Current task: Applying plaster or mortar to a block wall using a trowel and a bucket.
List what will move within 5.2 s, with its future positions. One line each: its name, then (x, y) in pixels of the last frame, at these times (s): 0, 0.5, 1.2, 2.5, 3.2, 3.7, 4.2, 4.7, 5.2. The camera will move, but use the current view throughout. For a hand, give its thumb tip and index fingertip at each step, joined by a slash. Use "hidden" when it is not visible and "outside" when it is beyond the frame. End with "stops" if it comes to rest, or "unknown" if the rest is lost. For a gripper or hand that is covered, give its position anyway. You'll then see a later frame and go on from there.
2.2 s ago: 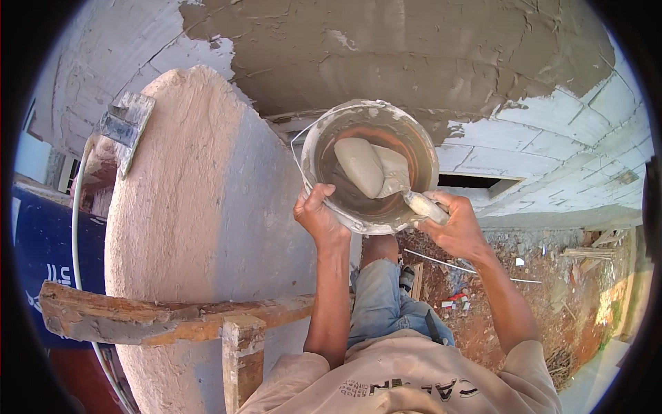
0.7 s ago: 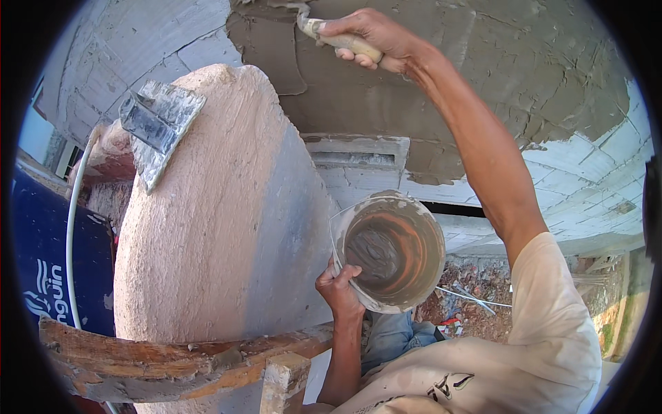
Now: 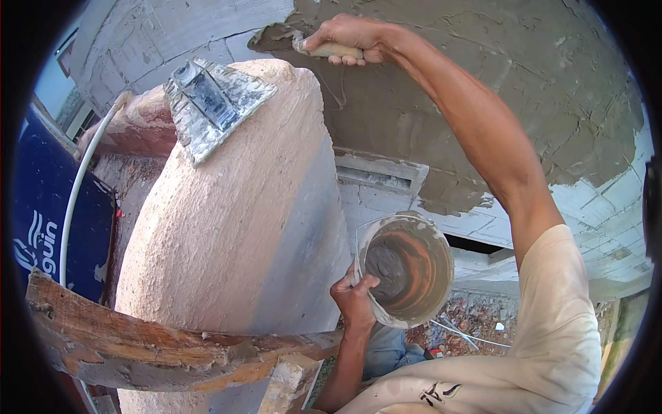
mortar-coated orange bucket: (404, 269) (404, 268) (407, 266) (424, 275) (423, 278) (426, 275) (423, 271) (428, 281) (406, 272)
pointed trowel with pale handle: (297, 40) (351, 77) (372, 21) (381, 117) outside (336, 80) outside (458, 21) (474, 287)
left hand: (373, 276)/(369, 255) (374, 273)/(372, 255) (377, 269)/(371, 247) (392, 275)/(391, 256) (394, 276)/(393, 256) (397, 271)/(399, 259) (393, 270)/(397, 261) (395, 278)/(398, 264) (374, 275)/(375, 259)
right hand: (307, 44)/(320, 53) (370, 88)/(382, 101) (394, 38)/(405, 53) (402, 127)/(415, 130) outside (352, 80)/(370, 71) outside (486, 41)/(491, 54) (497, 299)/(482, 306)

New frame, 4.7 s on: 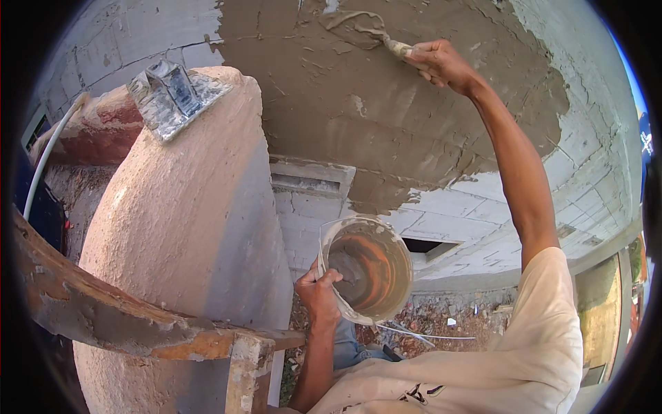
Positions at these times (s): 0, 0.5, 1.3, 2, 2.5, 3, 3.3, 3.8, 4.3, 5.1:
mortar-coated orange bucket: (366, 269) (344, 266) (388, 237) (390, 237) (377, 227) (390, 253) (370, 273) (355, 288) (348, 286) (376, 259)
pointed trowel with pale handle: (384, 38) (413, 273) (396, 283) (402, 287) (400, 298) (454, 253) (448, 207) (391, 97) (402, 101) (366, 276)
left hand: (334, 270)/(335, 257) (313, 271)/(313, 256) (363, 233)/(353, 217) (375, 252)/(377, 242) (351, 231)/(341, 212) (355, 250)/(354, 230) (333, 274)/(333, 254) (314, 297)/(313, 279) (308, 295)/(309, 283) (346, 253)/(352, 247)
right hand: (407, 54)/(411, 65) (438, 280)/(424, 289) (400, 316)/(409, 294) (411, 315)/(412, 300) (413, 322)/(419, 304) (453, 280)/(461, 266) (448, 236)/(453, 224) (398, 128)/(396, 119) (419, 132)/(418, 125) (391, 301)/(391, 298)

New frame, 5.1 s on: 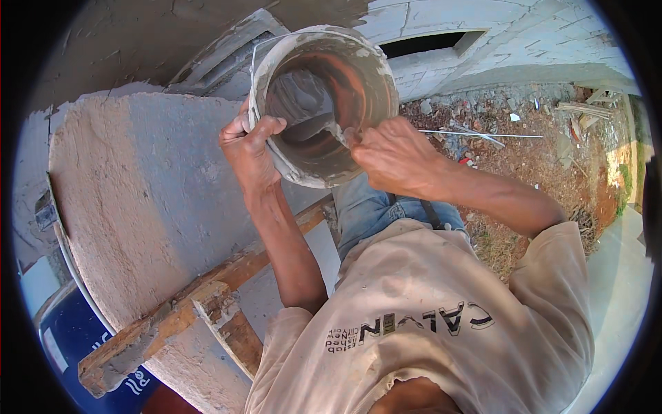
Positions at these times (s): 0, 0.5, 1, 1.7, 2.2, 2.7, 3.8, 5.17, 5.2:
mortar-coated orange bucket: (323, 107) (333, 110) (331, 110) (329, 98) (307, 92) (316, 96) (338, 89) (300, 128) (298, 129)
pointed trowel with pale handle: (331, 128) (347, 83) (348, 123) (364, 112) (430, 141) (399, 111) (364, 109) hidden hidden
left hand: (275, 123)/(275, 114) (286, 127)/(287, 124) (289, 125)/(289, 113) (279, 119)/(269, 97) (267, 119)/(262, 108) (286, 132)/(285, 122) (282, 142)/(277, 153) (272, 158)/(267, 148) (271, 159)/(265, 147)
right hand: (380, 148)/(381, 143) (385, 129)/(384, 117) (385, 152)/(377, 134) (404, 154)/(396, 133) (462, 176)/(452, 147) (432, 150)/(428, 131) (412, 120)/(417, 112) unknown

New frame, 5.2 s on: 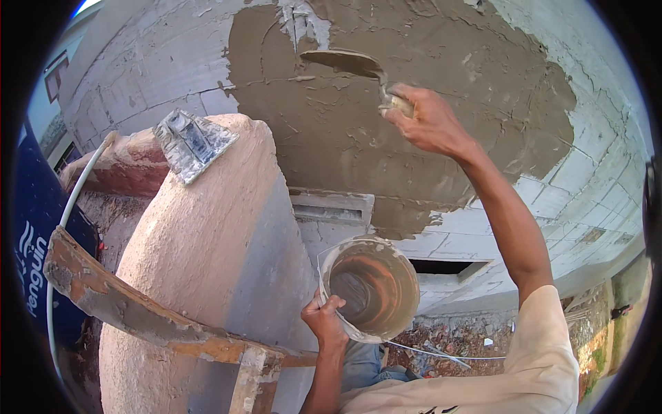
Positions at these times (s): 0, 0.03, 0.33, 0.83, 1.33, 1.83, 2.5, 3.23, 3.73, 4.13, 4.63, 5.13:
mortar-coated orange bucket: (369, 289) (368, 289) (360, 289) (370, 289) (363, 295) (361, 297) (365, 308) (390, 285) (402, 283) (403, 280) (410, 279) (404, 271)
pointed trowel with pale handle: (372, 75) (367, 68) (376, 39) (366, 15) outside (477, 219) (401, 314) (430, 304) (415, 273) (399, 289) (414, 257) (422, 260)
left hand: (338, 298)/(339, 289) (337, 298)/(338, 288) (331, 299)/(331, 286) (341, 296)/(342, 284) (335, 303)/(337, 294) (331, 301)/(334, 289) (340, 292)/(341, 291) (366, 270)/(371, 268) (381, 267)/(388, 260) (399, 246)/(396, 246) (405, 252)/(404, 250) (381, 253)/(386, 236)
right hand: (391, 120)/(399, 112) (384, 102)/(393, 98) (384, 52)/(396, 60) (393, 25)/(401, 21) (431, 4)/(442, 15) (490, 236)/(493, 244) (409, 337)/(411, 339) (433, 335)/(434, 323) (432, 303)/(433, 300) (435, 298)/(438, 296) (431, 285)/(433, 281) (424, 295)/(424, 295)

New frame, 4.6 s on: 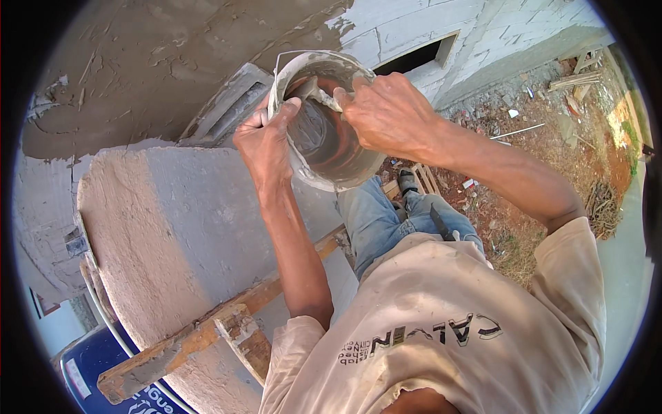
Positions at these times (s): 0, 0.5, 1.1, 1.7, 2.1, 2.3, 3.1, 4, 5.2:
mortar-coated orange bucket: (327, 121) (318, 114) (309, 109) (313, 106) (308, 103) (307, 103) (300, 98) (308, 88) (304, 97)
pointed trowel with pale handle: (316, 93) (330, 87) (319, 102) (311, 117) (324, 120) (315, 74) (326, 112) (330, 101) (344, 82)
left hand: (294, 99)/(292, 97) (271, 120)/(265, 98) (250, 117)/(249, 100) (251, 115)/(251, 98) (249, 113)/(246, 97) (251, 110)/(247, 95) (249, 102)/(250, 96) (260, 96)/(258, 79) (263, 109)/(263, 126)
right hand: (365, 109)/(364, 102) (365, 126)/(366, 124) (374, 142)/(359, 120) (368, 138)/(349, 110) (377, 131)/(362, 113) (373, 117)/(358, 98) (377, 128)/(367, 116) (372, 125)/(366, 112) (401, 107)/(400, 98)

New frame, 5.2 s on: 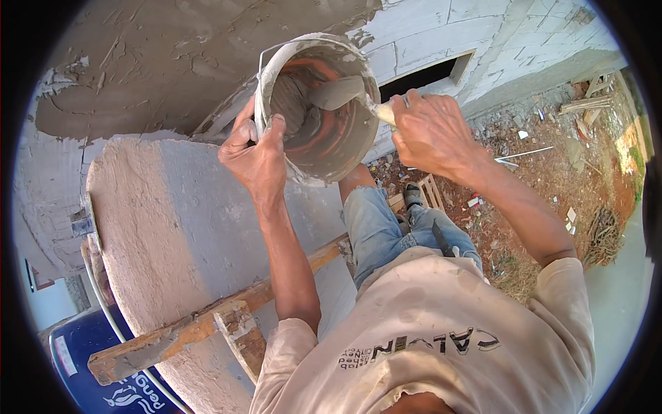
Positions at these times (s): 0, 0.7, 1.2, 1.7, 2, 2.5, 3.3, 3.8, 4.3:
mortar-coated orange bucket: (318, 109) (301, 106) (307, 109) (318, 118) (305, 148) (318, 176) (299, 177) stops
pointed trowel with pale handle: (357, 96) (337, 101) (320, 142) (330, 145) (335, 117) (240, 106) (190, 123) (175, 130) (204, 120)
left hand: (278, 117)/(277, 134) (261, 136)/(255, 159) (257, 182)/(246, 192) (295, 147)/(294, 159) (274, 169)/(269, 160) (282, 195)/(281, 188) (277, 198)/(276, 194) (281, 196)/(281, 193) (284, 192)/(285, 191)
right hand: (410, 124)/(410, 115) (399, 108)/(380, 85) (384, 165)/(363, 130) (362, 181)/(356, 157) (364, 151)/(363, 130) (272, 112)/(275, 105) (206, 125)/(220, 125) (188, 130)/(202, 129) (217, 121)/(228, 119)

